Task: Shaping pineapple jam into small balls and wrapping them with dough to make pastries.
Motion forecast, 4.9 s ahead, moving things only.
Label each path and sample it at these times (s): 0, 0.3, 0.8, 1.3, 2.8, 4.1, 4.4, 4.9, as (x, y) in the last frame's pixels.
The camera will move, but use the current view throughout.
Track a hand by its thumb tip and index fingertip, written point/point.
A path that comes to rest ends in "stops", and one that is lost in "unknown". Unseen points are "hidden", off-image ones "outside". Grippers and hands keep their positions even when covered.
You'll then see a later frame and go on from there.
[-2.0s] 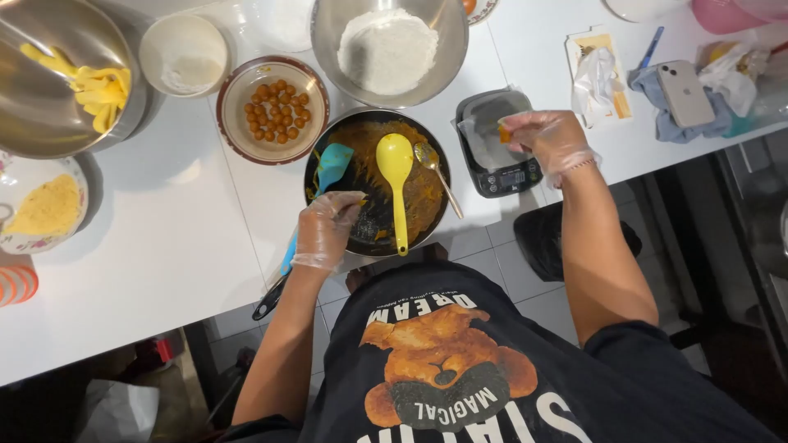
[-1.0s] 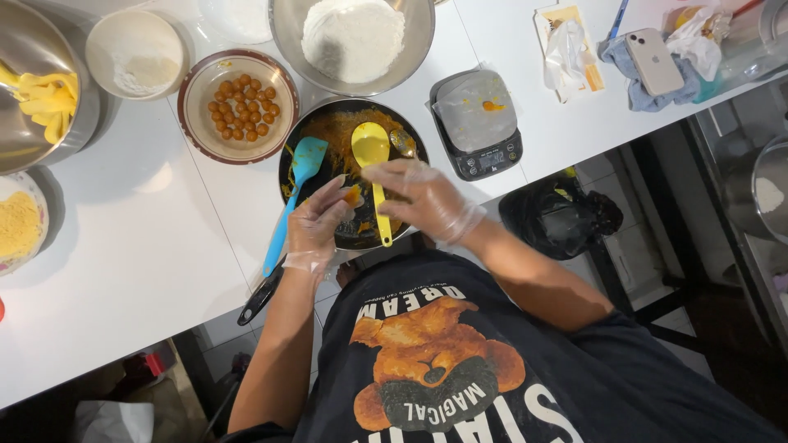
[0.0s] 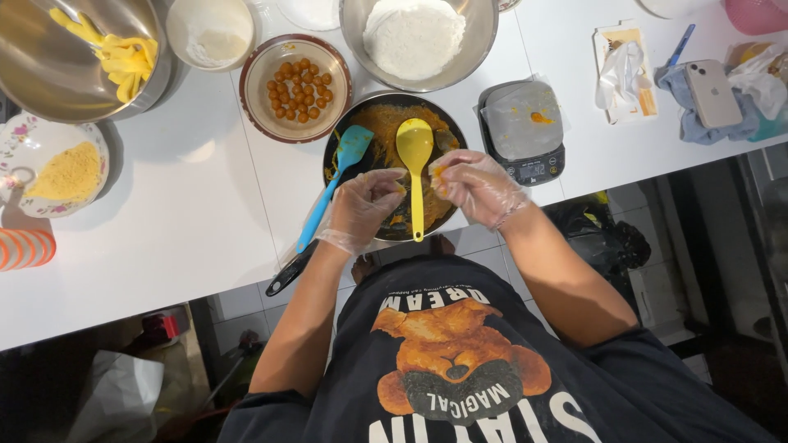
left hand: (404, 199)/(405, 176) (368, 206)/(371, 186) (369, 206)/(369, 200) (368, 208)/(375, 192) (400, 204)/(385, 209) (347, 171)/(443, 177) (343, 180)/(436, 159) (369, 173)/(444, 149)
right hand: (440, 176)/(437, 165) (555, 117)/(547, 113) (540, 122)/(543, 113) (574, 96)/(568, 86) (552, 122)/(542, 117) (410, 236)/(390, 146) (398, 279)/(407, 184) (404, 218)/(384, 144)

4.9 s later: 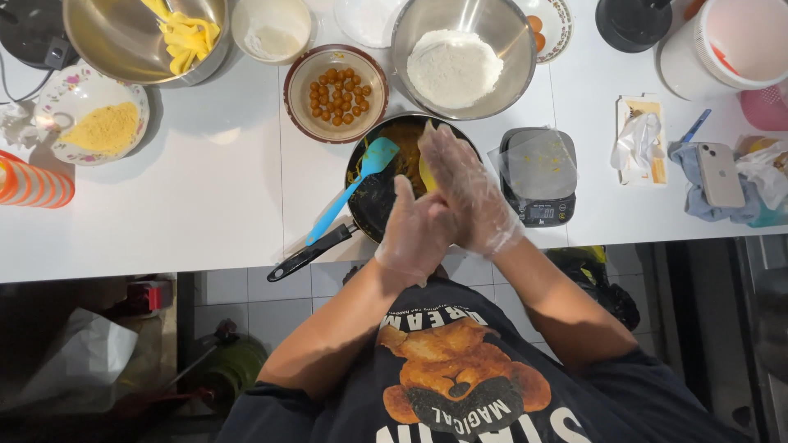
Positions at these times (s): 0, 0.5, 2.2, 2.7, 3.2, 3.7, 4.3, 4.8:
small pineapple jam portion: hidden hidden (419, 198) hidden hidden hidden hidden (335, 59)
left hand: (396, 177)/(469, 170) (381, 156)/(441, 151) (363, 161)/(426, 143) (391, 168)/(448, 166) (378, 160)/(429, 157) (398, 178)/(428, 154) (405, 213)/(398, 215) (403, 221)/(398, 223)
right hand: (420, 226)/(414, 155) (395, 238)/(368, 173) (445, 207)/(407, 137) (429, 198)/(397, 139) (467, 202)/(475, 165) (428, 183)/(402, 186) (350, 77)/(345, 76) (346, 52)/(335, 54)

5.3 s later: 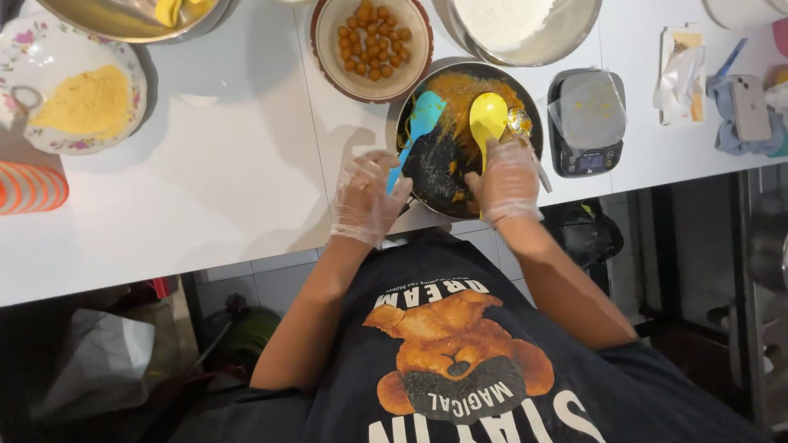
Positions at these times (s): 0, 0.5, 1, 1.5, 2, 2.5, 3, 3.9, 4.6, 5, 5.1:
small pineapple jam portion: hidden hidden hidden hidden (504, 169) (513, 159) (515, 146) (522, 151) (627, 107) (601, 110) (601, 110)
yellow plastic spoon: (486, 130) (473, 128) (443, 145) stops
left hand: (409, 183)/(395, 166) (404, 211)/(384, 176) (394, 238)/(362, 222) (387, 241)/(362, 241) (413, 224)/(379, 200) (510, 157)/(503, 146) (507, 150)/(506, 141) (520, 158)/(520, 149) (481, 165)/(479, 167) (473, 171)/(472, 169) (472, 171)/(473, 168)
right hand: (470, 174)/(481, 145) (478, 175)/(484, 151) (469, 167)/(484, 138) (454, 167)/(459, 161) (508, 182)/(510, 156) (507, 181)/(512, 152) (520, 157)/(521, 147) (519, 156)/(525, 145) (632, 112)/(625, 97) (610, 115)/(616, 102) (618, 112)/(623, 99)

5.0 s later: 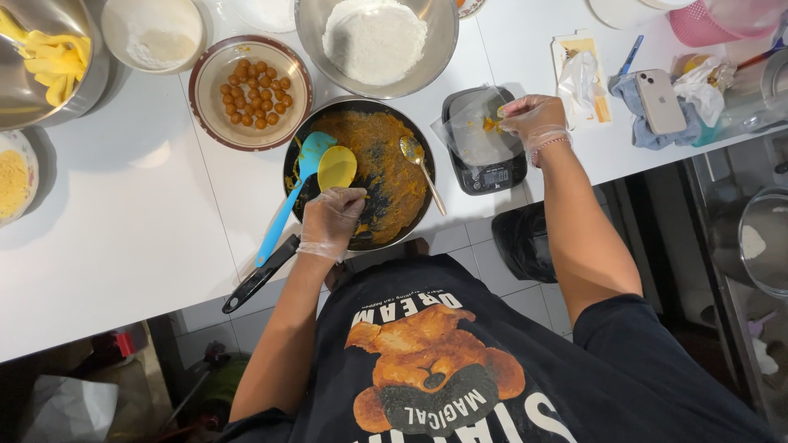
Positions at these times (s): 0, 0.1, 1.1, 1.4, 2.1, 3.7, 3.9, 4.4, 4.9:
small pineapple jam portion: (490, 123) (490, 123) (483, 115) (498, 133) (518, 130) hidden hidden hidden (347, 191)
left hand: (364, 199)/(364, 197) (364, 200)/(364, 197) (381, 208)/(370, 193) (386, 204)/(375, 190) (386, 169)/(404, 159) (390, 145)/(455, 119) (414, 183)/(459, 141) (361, 162)/(417, 113) (285, 169)/(345, 137)
right hand: (501, 127)/(503, 113) (505, 123)/(506, 110) (516, 131)/(479, 115) (500, 138)/(493, 128) (519, 133)/(506, 123) (462, 157)/(400, 162) (461, 208)/(421, 138) (414, 233)/(363, 181) (373, 145)/(309, 99)

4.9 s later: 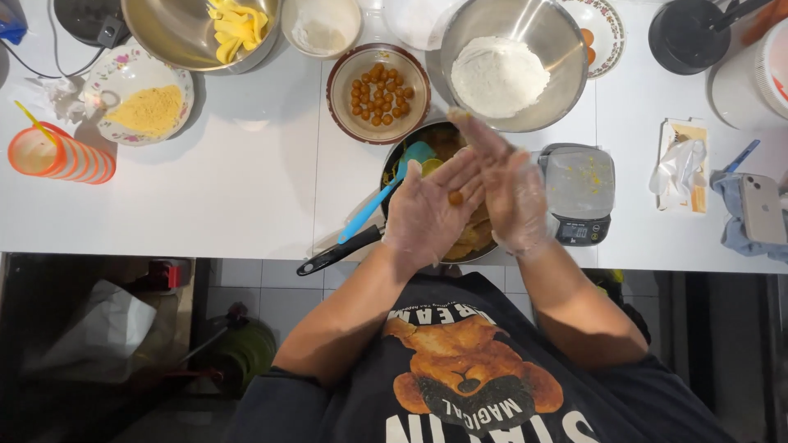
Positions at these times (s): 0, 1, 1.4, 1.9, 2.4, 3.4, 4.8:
small pineapple jam portion: hidden hidden hidden hidden (429, 217) (520, 194) (628, 168)
left hand: (411, 162)/(470, 150) (142, 226)/(194, 196) (281, 231)/(283, 222) (301, 283)/(296, 272) (297, 284)/(291, 283) (261, 276)/(258, 267) (300, 230)/(274, 220)
right hand: (529, 161)/(466, 109) (376, 99)/(372, 108) (460, 182)/(464, 171) (435, 210)/(469, 193) (425, 224)/(429, 222) (529, 205)/(524, 196) (655, 180)/(661, 174)

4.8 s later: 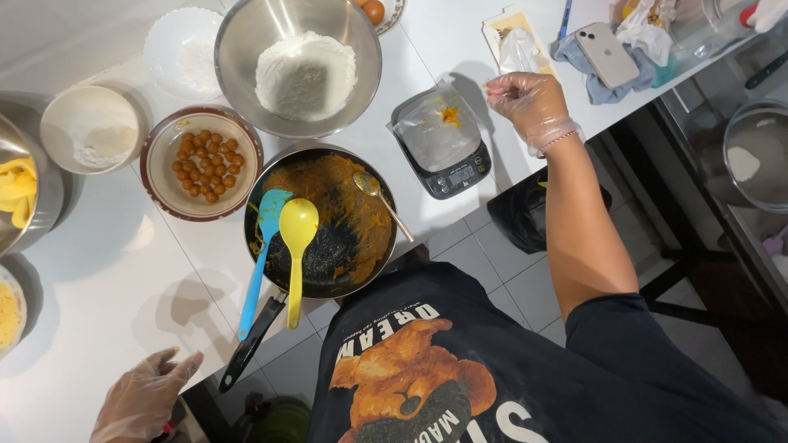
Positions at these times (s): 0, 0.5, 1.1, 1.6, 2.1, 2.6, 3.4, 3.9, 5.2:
small pineapple jam portion: (451, 117) (451, 117) (451, 117) (452, 111) (451, 105) (470, 94) (474, 116) (589, 121) (390, 233)
clear plastic sheet: (435, 127) (435, 127) (435, 127) (435, 127) (435, 127) (435, 127) (415, 145) (422, 147) (435, 144)
left hand: (198, 351)/(174, 351) (301, 289)/(258, 290) (344, 245)/(319, 238) (377, 223)/(361, 209) (425, 209)/(416, 188) (430, 196)/(419, 179) (401, 159)/(392, 134) (390, 148)/(393, 144) (333, 194)/(389, 161)
right hand: (489, 100)/(490, 92) (477, 135)/(478, 122) (488, 127)/(490, 116) (447, 123)/(443, 93) (453, 111)/(446, 105) (472, 98)/(462, 96) (479, 113)/(469, 102) (592, 127)/(588, 112) (401, 238)/(391, 187)

